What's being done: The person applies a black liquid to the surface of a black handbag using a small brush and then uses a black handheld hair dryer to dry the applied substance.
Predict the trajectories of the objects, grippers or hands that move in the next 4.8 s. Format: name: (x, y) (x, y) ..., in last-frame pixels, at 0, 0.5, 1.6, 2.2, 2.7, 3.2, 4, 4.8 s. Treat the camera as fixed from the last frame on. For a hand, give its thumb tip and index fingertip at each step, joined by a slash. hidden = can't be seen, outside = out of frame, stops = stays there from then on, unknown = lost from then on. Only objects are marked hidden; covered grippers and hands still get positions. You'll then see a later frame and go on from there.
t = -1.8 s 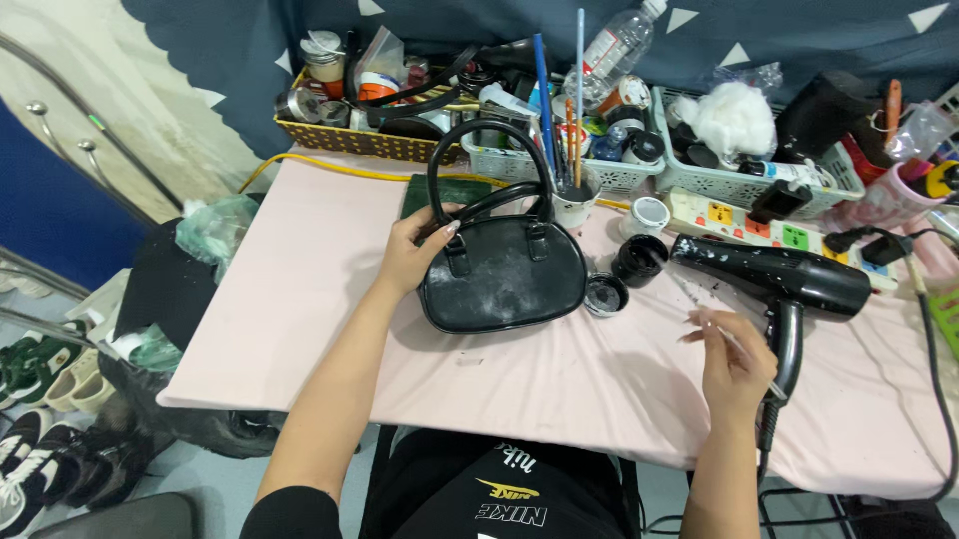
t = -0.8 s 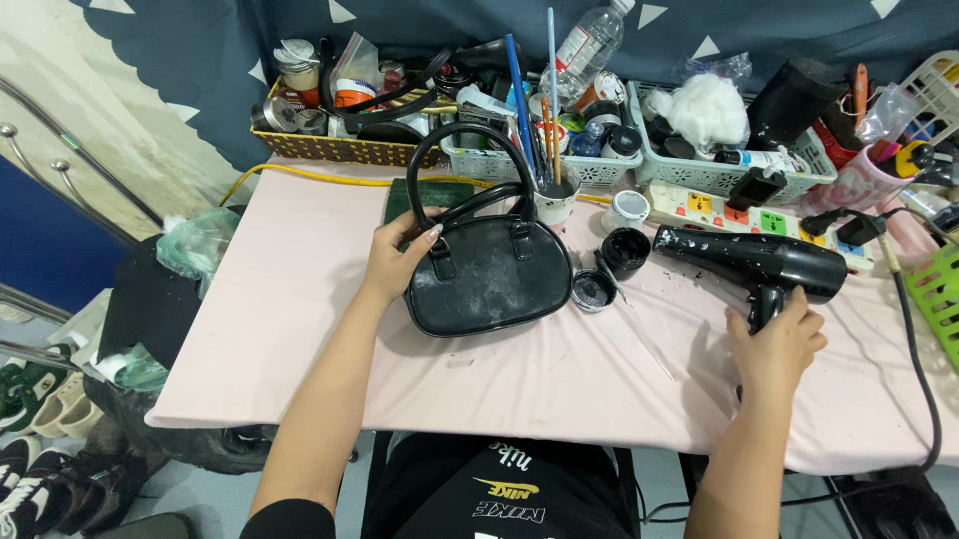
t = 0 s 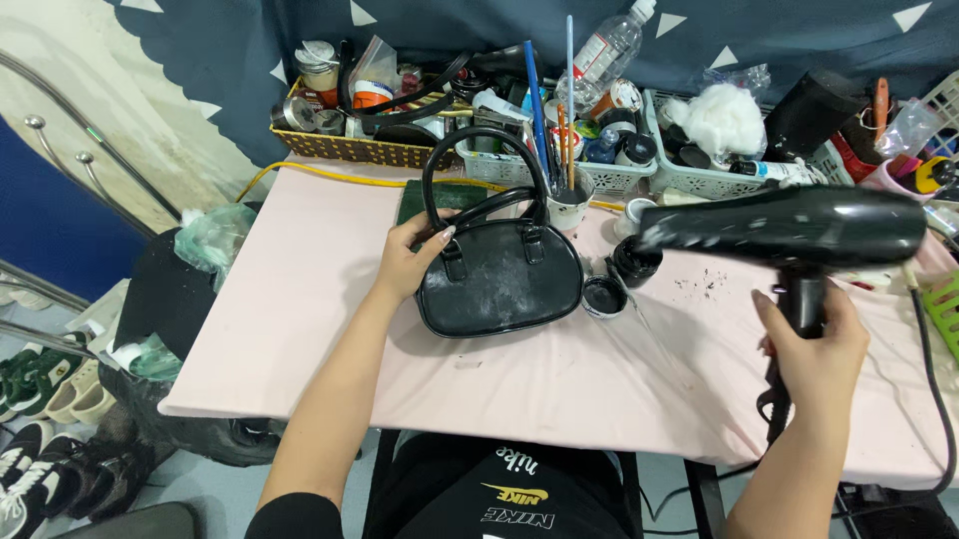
black handbag: (499, 277) (493, 276) (401, 299) (476, 276) stops
black hair dryer: (802, 229) (670, 220) (464, 207) (618, 199) (630, 210) (662, 192) (675, 195) (637, 215)
left hand: (448, 235)/(453, 216) (447, 234)/(451, 215) (346, 245)/(348, 226) (432, 234)/(437, 216) stops
right hand: (759, 302)/(784, 303) (681, 290)/(707, 257) (551, 254)/(534, 195) (656, 244)/(681, 208) (668, 245)/(693, 216) (700, 246)/(731, 202) (700, 234)/(731, 206) (681, 251)/(703, 213)

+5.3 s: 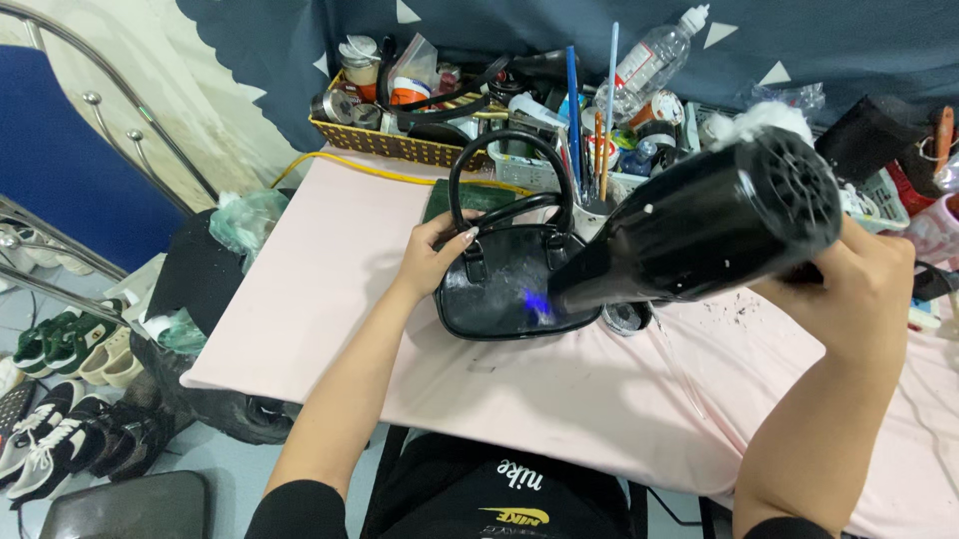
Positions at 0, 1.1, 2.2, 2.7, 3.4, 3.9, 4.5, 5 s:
black hair dryer: (707, 222) (695, 225) (685, 240) (684, 224) (695, 209) (678, 216) (672, 197) (683, 202)
right hand: (738, 267)/(774, 234) (731, 266)/(760, 234) (725, 249)/(750, 243) (720, 264)/(749, 225) (722, 257)/(757, 227) (711, 261)/(741, 220) (696, 244)/(726, 209) (701, 248)/(732, 215)

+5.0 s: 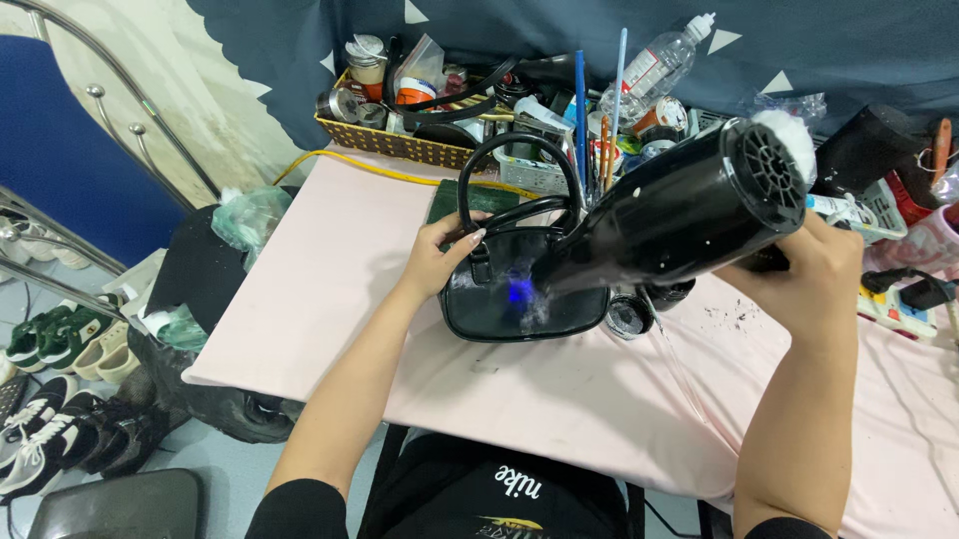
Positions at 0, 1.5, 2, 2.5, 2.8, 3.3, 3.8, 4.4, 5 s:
black handbag: (521, 284) (522, 284) (516, 282) (519, 282) (514, 282) (516, 281) (511, 285) (514, 284) (499, 289)
black hair dryer: (689, 207) (700, 223) (676, 240) (696, 238) (688, 240) (699, 238) (684, 253) (684, 273) (650, 332)
right hand: (706, 253)/(738, 220) (725, 251)/(761, 230) (710, 274)/(730, 232) (733, 286)/(755, 240) (715, 270)/(741, 237) (730, 275)/(756, 242) (749, 248)/(761, 255) (714, 309)/(747, 283) (658, 372)/(692, 371)

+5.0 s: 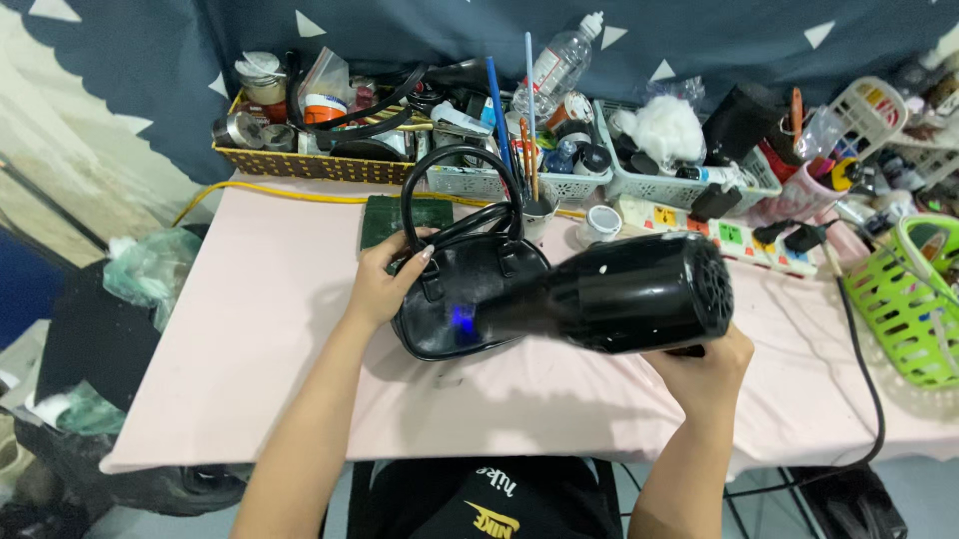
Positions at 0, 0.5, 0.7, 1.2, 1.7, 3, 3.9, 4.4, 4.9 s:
black handbag: (468, 295) (476, 289) (476, 287) (483, 285) (485, 286) (485, 290) (488, 295) (483, 284) (482, 283)
black hair dryer: (622, 295) (652, 268) (652, 265) (654, 271) (693, 283) (783, 224) (751, 235) stops
small thin paintbrush: (654, 310) (654, 310) (654, 310) (654, 310) (654, 310) (654, 310) (669, 283) (707, 296) (659, 297)
right hand: (639, 330)/(669, 320) (651, 304)/(686, 294) (660, 298)/(694, 286) (660, 305)/(698, 292) (686, 317)/(720, 298) (760, 271)/(796, 271) (675, 293)/(680, 270) (666, 278)/(653, 286) (638, 280)/(631, 295)

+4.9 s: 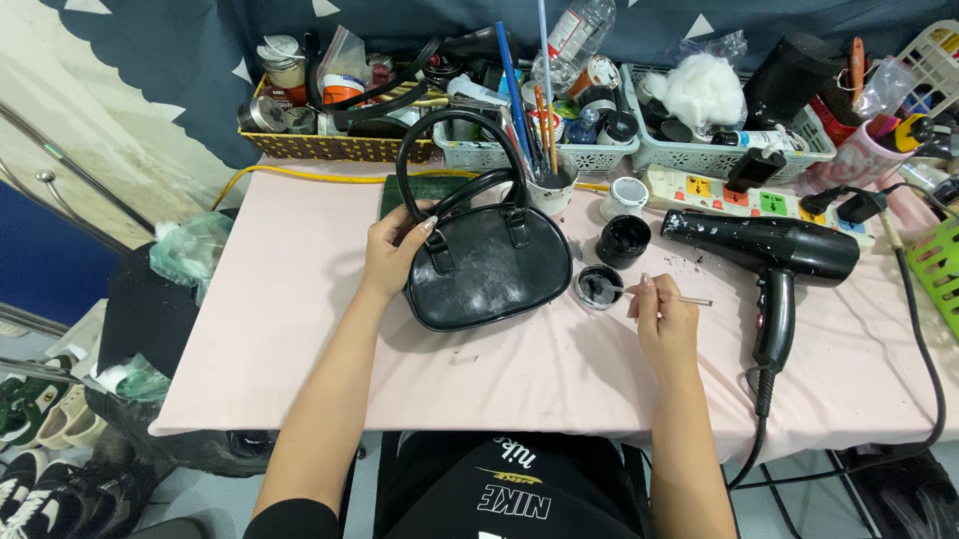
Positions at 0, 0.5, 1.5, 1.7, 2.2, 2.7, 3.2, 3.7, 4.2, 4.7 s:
black handbag: (487, 266) (489, 267) (488, 266) (488, 265) (486, 266) (487, 266) (487, 270) (489, 268) (456, 243) (454, 251)
small thin paintbrush: (656, 295) (659, 292) (625, 316) (619, 318) (590, 308) (567, 358) (585, 363) (597, 362) (602, 322) (548, 323)
left hand: (430, 224)/(434, 207) (432, 225)/(435, 207) (431, 225)/(433, 206) (428, 223)/(432, 207) (428, 224)/(431, 207) (430, 226)/(433, 207) (433, 231)/(437, 213) (432, 227)/(435, 210) (373, 196)/(387, 188) (393, 203)/(398, 189)
right hand: (644, 281)/(636, 296) (650, 280)/(641, 289) (620, 309)/(600, 316) (612, 307)/(600, 317) (579, 292)/(575, 308) (539, 345)/(549, 348) (553, 342)/(558, 348) (563, 341)/(562, 344) (594, 314)/(582, 309) (518, 310)/(521, 315)

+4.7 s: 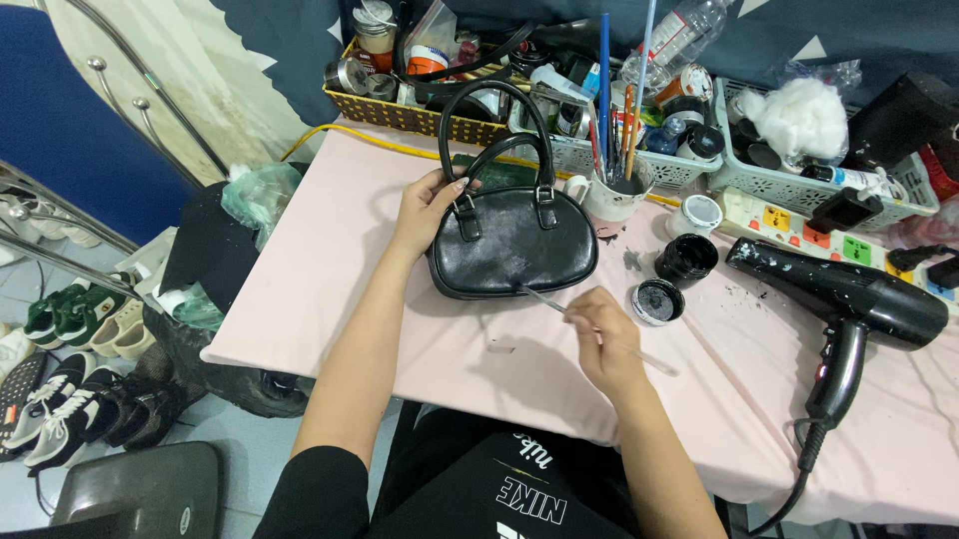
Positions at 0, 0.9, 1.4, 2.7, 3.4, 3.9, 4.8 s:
small thin paintbrush: (599, 331) (598, 340) (609, 333) (660, 315) (622, 331) (633, 332) (615, 322)
left hand: (461, 182)/(468, 170) (462, 185)/(467, 172) (462, 187)/(468, 173) (470, 190)/(475, 175) (470, 189)/(475, 175) (470, 191)/(475, 175) (479, 198)/(483, 183)
right hand: (574, 313)/(577, 318) (571, 322)/(580, 328) (580, 311)/(585, 322) (662, 300)/(655, 311) (608, 312)/(604, 325) (618, 312)/(612, 322) (604, 309)/(598, 320)

